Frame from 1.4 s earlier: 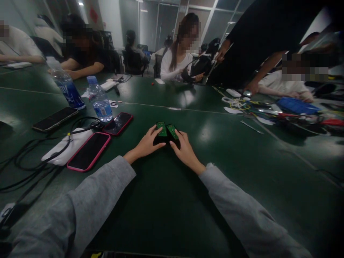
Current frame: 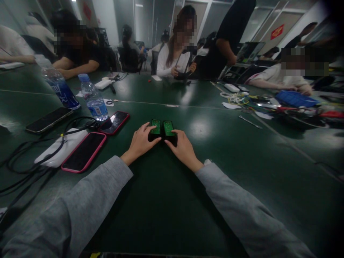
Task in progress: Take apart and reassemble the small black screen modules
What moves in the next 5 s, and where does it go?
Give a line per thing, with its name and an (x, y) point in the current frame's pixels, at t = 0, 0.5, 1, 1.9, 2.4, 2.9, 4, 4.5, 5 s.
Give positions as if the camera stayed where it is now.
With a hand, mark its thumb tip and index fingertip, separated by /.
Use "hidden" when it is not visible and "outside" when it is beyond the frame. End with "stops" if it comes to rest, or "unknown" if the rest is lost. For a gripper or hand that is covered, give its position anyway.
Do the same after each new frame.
black module case: (154, 135) (151, 130) (152, 128) (162, 126) (156, 126) (156, 126) (148, 130) (148, 119) (148, 119)
green circuit board with small screen: (168, 128) (174, 126) (179, 128) (177, 128) (176, 129) (176, 129) (176, 129) (179, 124) (179, 125)
black module case: (170, 135) (174, 131) (180, 129) (174, 125) (180, 121) (192, 125) stops
left hand: (159, 138)/(155, 126) (155, 135)/(149, 123) (158, 139)/(153, 122) (164, 141)/(166, 128) (162, 135)/(159, 121) (161, 139)/(157, 122) (154, 136)/(156, 123) (161, 135)/(167, 127) (159, 136)/(159, 125)
right hand: (167, 140)/(171, 130) (174, 137)/(180, 126) (176, 134)/(183, 125) (173, 137)/(174, 124) (184, 130)/(185, 118) (191, 133)/(195, 123) (192, 130)/(196, 118) (180, 134)/(173, 125) (181, 134)/(180, 123)

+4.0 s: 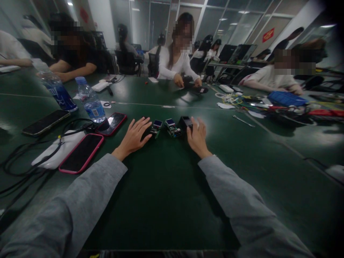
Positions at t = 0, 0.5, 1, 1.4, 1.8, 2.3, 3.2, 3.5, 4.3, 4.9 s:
black module case: (144, 130) (144, 120) (144, 120) (144, 120) (144, 120) (146, 125) stops
black module case: (186, 125) (188, 124) (188, 124) (188, 124) (188, 124) (185, 125) (188, 129) (187, 129) (188, 131) hidden
left hand: (151, 136)/(152, 123) (158, 135)/(163, 127) (156, 136)/(155, 125) (155, 134)/(156, 127) (155, 134)/(157, 127) (142, 123)/(145, 118) (134, 130)/(137, 124) stops
right hand: (187, 129)/(191, 118) (176, 134)/(169, 125) (177, 133)/(176, 123) (175, 133)/(174, 124) (174, 133)/(172, 124) (186, 127)/(186, 119) (198, 123)/(196, 125) (191, 126)/(192, 124) (187, 137)/(190, 127) unknown

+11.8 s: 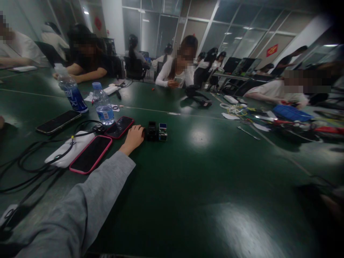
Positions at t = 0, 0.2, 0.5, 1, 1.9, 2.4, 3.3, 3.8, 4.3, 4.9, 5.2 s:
green circuit board with small screen: (163, 132) (163, 132) (163, 132) (163, 132) (170, 134) (174, 136) (173, 142) (222, 160) (312, 192) stops
black module case: (152, 131) (152, 131) (152, 131) (152, 131) (152, 131) (152, 131) (152, 131) (152, 131) (152, 131) (161, 135) (230, 157)

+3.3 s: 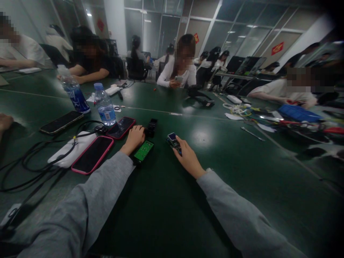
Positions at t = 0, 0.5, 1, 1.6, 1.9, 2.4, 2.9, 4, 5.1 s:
green circuit board with small screen: (174, 143) (225, 161) (322, 196) (322, 196) (322, 196) (322, 196) hidden hidden hidden
black module case: (152, 127) (152, 127) (152, 127) (161, 136) (233, 159) hidden hidden (169, 135) (169, 135)
green circuit board with small screen: (144, 150) (144, 150) (144, 150) (144, 150) (144, 150) (144, 150) (144, 150) (158, 139) (157, 141)
black module case: (143, 155) (143, 155) (143, 155) (143, 155) (143, 155) (143, 155) (143, 155) (156, 143) (155, 144)
left hand: (143, 133)/(144, 128) (143, 133)/(144, 129) (143, 133)/(144, 129) (143, 132)/(145, 128) (143, 132)/(145, 129) (143, 132)/(145, 129) (143, 132)/(145, 128) (151, 130)/(155, 126) (161, 130)/(164, 131)

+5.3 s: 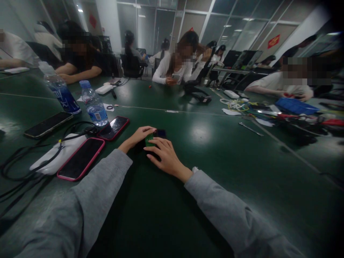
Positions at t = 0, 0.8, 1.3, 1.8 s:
left hand: (156, 130)/(157, 130) (153, 126)/(152, 133) (153, 126)/(153, 132) (150, 125)/(153, 131)

